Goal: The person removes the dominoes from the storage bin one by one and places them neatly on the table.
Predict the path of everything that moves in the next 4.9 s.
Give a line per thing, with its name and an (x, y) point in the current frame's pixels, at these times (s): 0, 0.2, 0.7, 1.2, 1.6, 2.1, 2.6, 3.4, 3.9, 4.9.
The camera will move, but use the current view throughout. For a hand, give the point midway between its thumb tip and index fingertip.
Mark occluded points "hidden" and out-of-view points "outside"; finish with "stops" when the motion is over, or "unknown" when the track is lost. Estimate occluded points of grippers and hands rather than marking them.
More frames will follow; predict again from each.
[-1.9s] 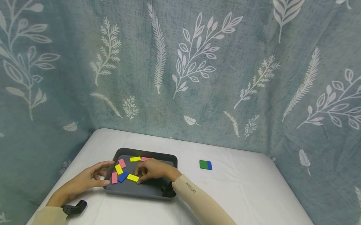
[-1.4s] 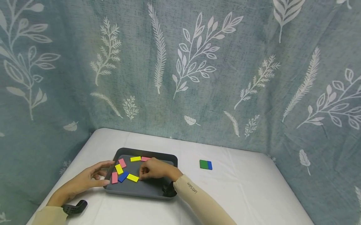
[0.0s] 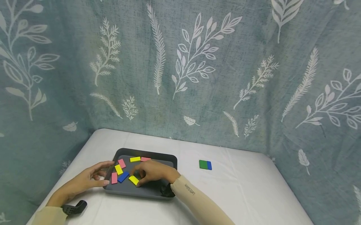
yellow domino: (134, 180) (135, 179) (135, 180) (134, 179) (137, 172) (137, 171) (139, 169) (149, 163) (161, 160) (196, 161)
right hand: (140, 178) (142, 177) (142, 178) (142, 176) (147, 166) (144, 171) (146, 168) (155, 162) (166, 159) (200, 160)

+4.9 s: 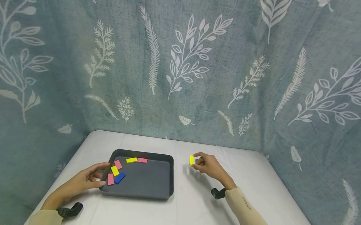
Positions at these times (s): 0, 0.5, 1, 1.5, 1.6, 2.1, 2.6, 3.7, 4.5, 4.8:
yellow domino: (192, 160) (202, 163) (210, 165) (211, 164) (210, 164) (209, 164) (209, 164) hidden (209, 164) (209, 164)
right hand: (196, 159) (206, 162) (213, 164) (214, 163) (214, 163) (213, 163) (213, 163) (193, 153) (171, 153) (162, 153)

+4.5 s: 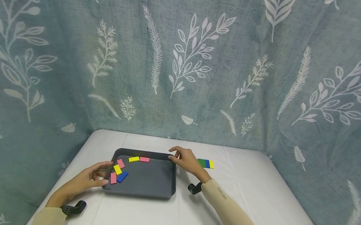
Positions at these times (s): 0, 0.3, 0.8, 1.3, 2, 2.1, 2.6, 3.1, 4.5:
pink domino: (121, 163) (121, 163) (121, 163) (121, 163) (121, 163) (121, 163) (121, 163) (122, 164) (156, 153)
right hand: (173, 152) (165, 152) (152, 155) (139, 160) (129, 162) (129, 162) (128, 161) (129, 163) (161, 153)

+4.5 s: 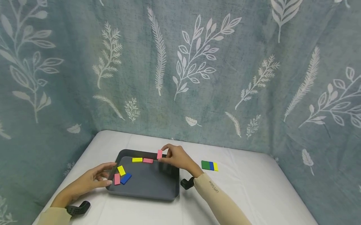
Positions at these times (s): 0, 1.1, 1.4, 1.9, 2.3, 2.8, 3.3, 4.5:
pink domino: (160, 154) (201, 161) (210, 164) (218, 165) (220, 166) (221, 167) (220, 167) hidden
right hand: (165, 154) (205, 160) (213, 163) (221, 164) (224, 165) (224, 166) (223, 166) (207, 156)

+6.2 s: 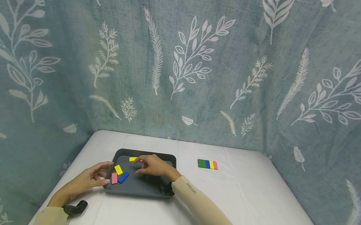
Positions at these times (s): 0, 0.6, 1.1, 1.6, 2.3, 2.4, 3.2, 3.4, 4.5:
blue domino: (123, 178) (123, 178) (123, 178) (122, 177) (123, 175) (123, 174) (128, 170) (130, 167) (162, 159)
right hand: (141, 166) (135, 170) (133, 171) (133, 171) (130, 173) (131, 172) (135, 167) (138, 165) (167, 158)

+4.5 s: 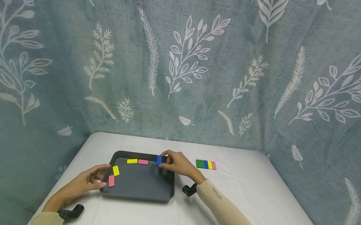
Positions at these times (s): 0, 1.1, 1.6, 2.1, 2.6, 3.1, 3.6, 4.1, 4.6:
blue domino: (160, 160) (185, 167) (194, 172) (198, 172) stops
right hand: (165, 159) (190, 166) (198, 170) (202, 171) stops

